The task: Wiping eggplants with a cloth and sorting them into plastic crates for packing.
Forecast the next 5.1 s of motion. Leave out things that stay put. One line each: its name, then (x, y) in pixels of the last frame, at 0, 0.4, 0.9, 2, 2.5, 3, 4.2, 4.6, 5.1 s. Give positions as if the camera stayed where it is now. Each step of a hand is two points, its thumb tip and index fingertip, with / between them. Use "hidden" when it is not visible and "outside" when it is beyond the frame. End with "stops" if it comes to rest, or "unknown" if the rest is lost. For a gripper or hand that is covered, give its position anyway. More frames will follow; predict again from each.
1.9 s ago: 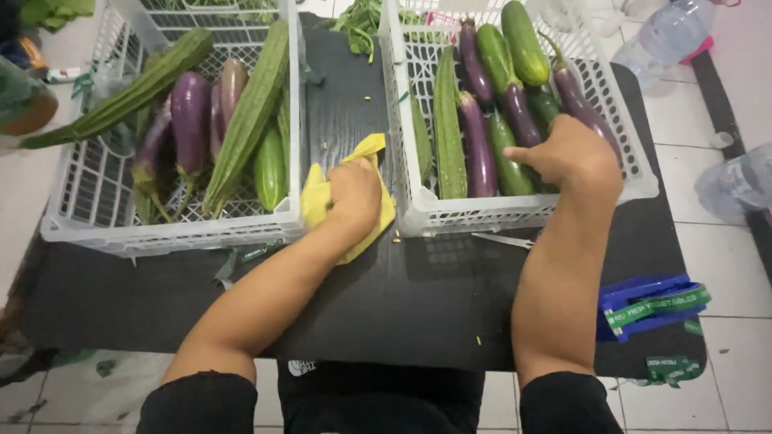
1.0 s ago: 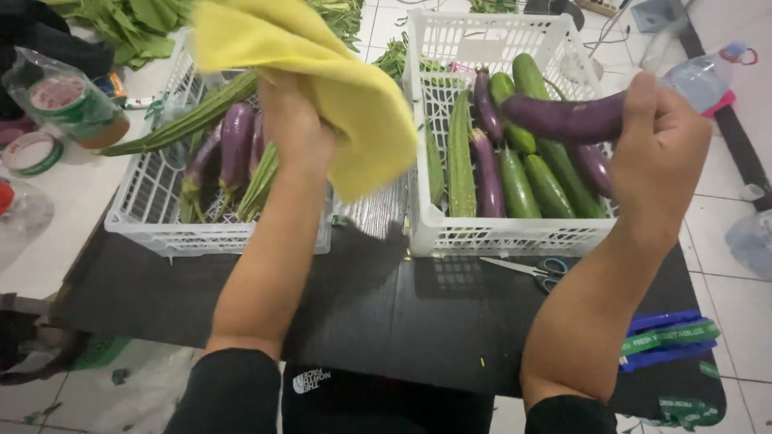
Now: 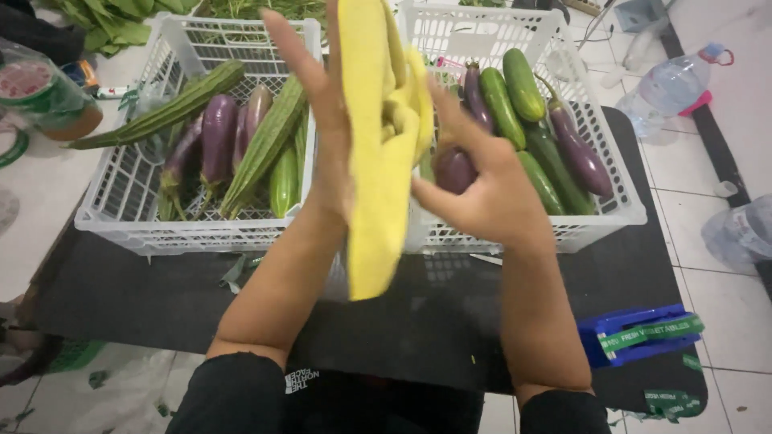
yellow cloth: (381, 145) (319, 153) (377, 167) (326, 164) (362, 237) (368, 242) (375, 224) (384, 235) (390, 248)
long purple eggplant: (455, 170) (452, 208) (458, 136) (386, 224) (371, 215) (360, 209) (361, 205) (365, 197) (361, 233)
left hand: (365, 198)/(262, 25) (382, 189)/outside (448, 168)/(472, 83) (286, 77)/(298, 76) (330, 175)/(345, 168) (379, 217)/(382, 198) (379, 216)/(392, 203) (369, 216)/(385, 195) (375, 221)/(390, 198)
right hand: (409, 178)/(429, 79) (408, 227)/(408, 219) (488, 121)/(465, 107) (364, 251)/(381, 213) (358, 302)/(367, 282) (372, 294)/(351, 266) (392, 265)/(390, 238) (417, 237)/(392, 224) (424, 231)/(406, 236)

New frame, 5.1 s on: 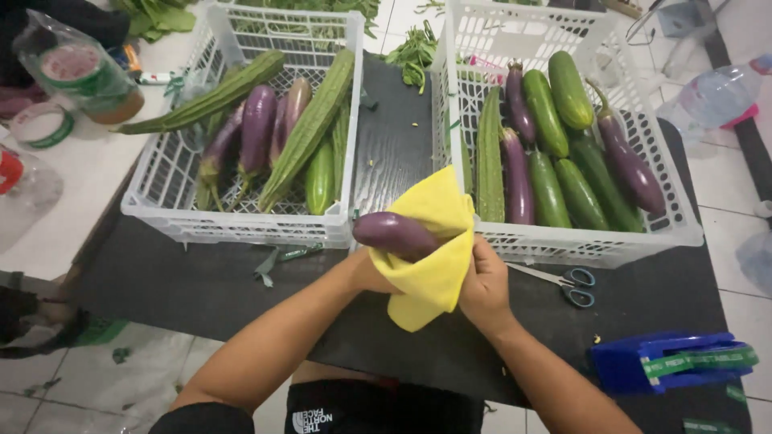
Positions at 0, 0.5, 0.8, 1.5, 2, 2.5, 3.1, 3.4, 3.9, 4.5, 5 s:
yellow cloth: (431, 253) (437, 253) (439, 255) (438, 266) (409, 249) (422, 256) (418, 287) (433, 279) (447, 280) (445, 256) (453, 264)
long purple eggplant: (401, 236) (397, 269) (398, 226) (390, 235) (360, 208) (400, 199) (401, 235) (420, 317) (435, 263) (435, 284) (441, 297)
left hand: (419, 226)/(432, 201) (440, 226)/(451, 200) (433, 236)/(444, 209) (414, 220)/(424, 194) (389, 207)/(399, 185) (409, 207)/(420, 181) (432, 244)/(422, 220) (428, 261)/(453, 221) (465, 298)/(458, 231) (438, 239)/(440, 213) (446, 264)/(459, 220)
right hand: (467, 239)/(446, 242) (476, 264)/(463, 262) (435, 286)/(449, 259) (475, 269)/(459, 287) (443, 257)/(413, 260) (438, 258)/(421, 259) (436, 268)/(422, 251) (441, 264)/(430, 253) (470, 263)/(459, 266) (451, 259)/(468, 234) (464, 281)/(477, 243)

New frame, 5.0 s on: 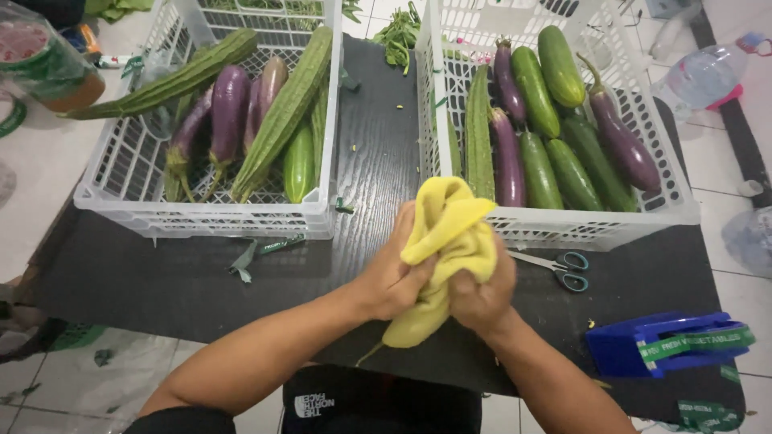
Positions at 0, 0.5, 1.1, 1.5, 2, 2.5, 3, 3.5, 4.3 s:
yellow cloth: (444, 251) (491, 232) (463, 227) (447, 238) (446, 255) (459, 249) (449, 259) (427, 244) (445, 273)
long purple eggplant: (432, 287) (469, 268) (448, 263) (435, 276) (439, 281) (437, 291) (434, 295) (449, 238) (442, 319)
left hand: (436, 251)/(449, 203) (467, 287)/(478, 295) (445, 254)/(470, 262) (381, 219)/(432, 226) (424, 230)/(460, 229) (463, 291)/(463, 272) (449, 313)/(461, 279) (418, 275)/(442, 278) (446, 298)/(452, 314)
right hand: (456, 269)/(469, 228) (547, 241)/(521, 214) (486, 251)/(478, 230) (405, 301)/(440, 240) (404, 287)/(429, 232) (438, 270)/(449, 223) (450, 258)/(450, 220) (438, 298)/(440, 220) (450, 246)/(440, 254)

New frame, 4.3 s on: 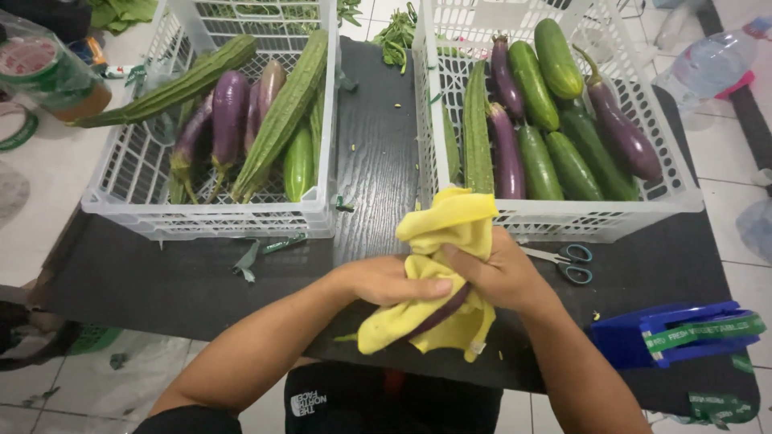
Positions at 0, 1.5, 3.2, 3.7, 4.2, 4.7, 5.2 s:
yellow cloth: (440, 265) (442, 253) (291, 160) (369, 189) (439, 255) (410, 259) (407, 231)
long purple eggplant: (439, 311) (429, 306) (365, 222) (446, 235) (443, 256) (437, 270) (440, 261)
left hand: (442, 289)/(450, 306) (446, 284)/(468, 270) (286, 174)/(314, 143) (395, 231)/(402, 197) (416, 292)/(419, 252) (407, 327)/(437, 287) (412, 276)/(437, 244)
right hand: (444, 238)/(435, 247) (450, 259)/(442, 235) (399, 287)/(389, 282) (448, 271)/(444, 264) (441, 274)/(455, 278) (457, 286)/(457, 268) (467, 252)/(469, 240)

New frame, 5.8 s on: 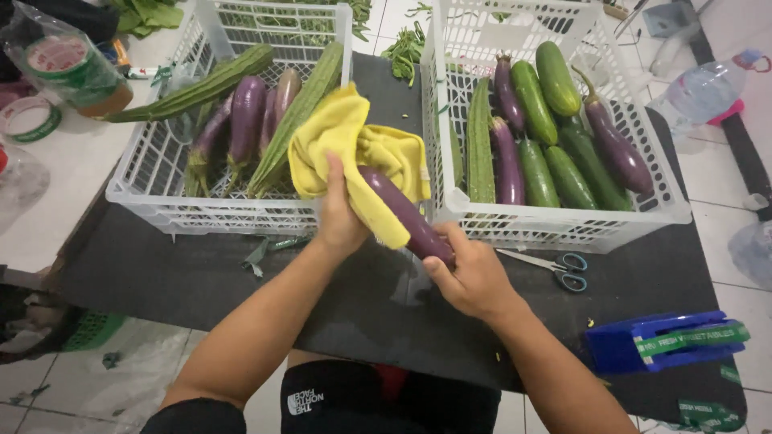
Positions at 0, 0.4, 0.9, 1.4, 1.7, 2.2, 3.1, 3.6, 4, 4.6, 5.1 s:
yellow cloth: (356, 159) (393, 186) (422, 205) (403, 180) (408, 182) (416, 191) (404, 199) (407, 201) (404, 201) (393, 205) (410, 228)
long purple eggplant: (404, 217) (422, 198) (421, 212) (422, 205) (416, 198) (436, 208) (416, 224) (401, 218) (389, 216) (343, 161) (385, 185)
left hand: (329, 154)/(377, 154) (403, 221)/(415, 208) (420, 235)/(427, 217) (348, 165)/(392, 159) (379, 205)/(405, 189) (428, 230)/(438, 209) (412, 264)/(393, 180) (447, 245)/(441, 236) (446, 247)/(448, 236) (367, 182)/(381, 160) (396, 199)/(417, 197)
right hand: (426, 255)/(431, 238) (439, 245)/(441, 221) (464, 248)/(448, 227) (465, 249)/(457, 212) (451, 246)/(427, 228) (488, 241)/(453, 218) (482, 221)/(450, 202) (457, 229)/(424, 209) (465, 237)/(452, 208) (436, 301)/(418, 276) (438, 259)/(442, 210)

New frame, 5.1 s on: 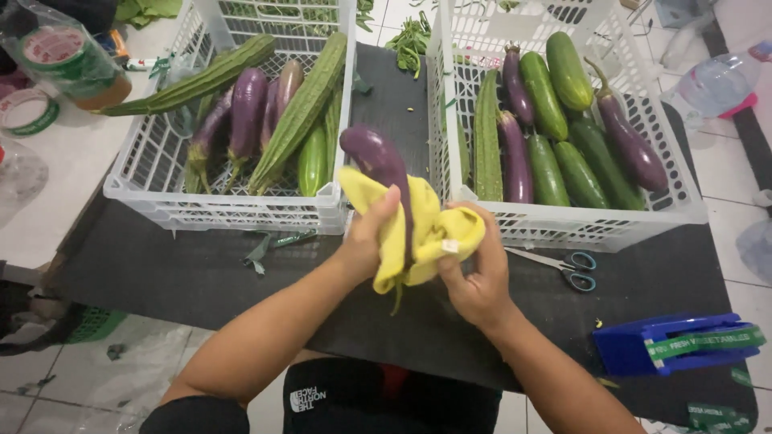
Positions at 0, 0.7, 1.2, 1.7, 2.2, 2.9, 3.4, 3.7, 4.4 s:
yellow cloth: (414, 229) (412, 226) (412, 216) (416, 217) (411, 196) (413, 193) (427, 212) (422, 244) (484, 229)
long purple eggplant: (388, 183) (430, 200) (430, 210) (436, 212) (441, 200) (420, 199) (426, 302) (424, 310) (453, 307)
left hand: (400, 199)/(421, 196) (437, 217)/(456, 234) (428, 216)/(437, 212) (418, 235)/(438, 209) (424, 249)/(440, 231) (436, 240)/(426, 183) (436, 271)/(424, 227) (427, 236)/(432, 225) (447, 252)/(440, 213)
right hand: (443, 263)/(447, 211) (410, 259)/(447, 209) (418, 272)/(496, 196) (407, 277)/(494, 211) (432, 256)/(476, 222) (427, 260)/(446, 205) (408, 295)/(462, 196) (403, 296)/(464, 191) (464, 269)/(494, 230)

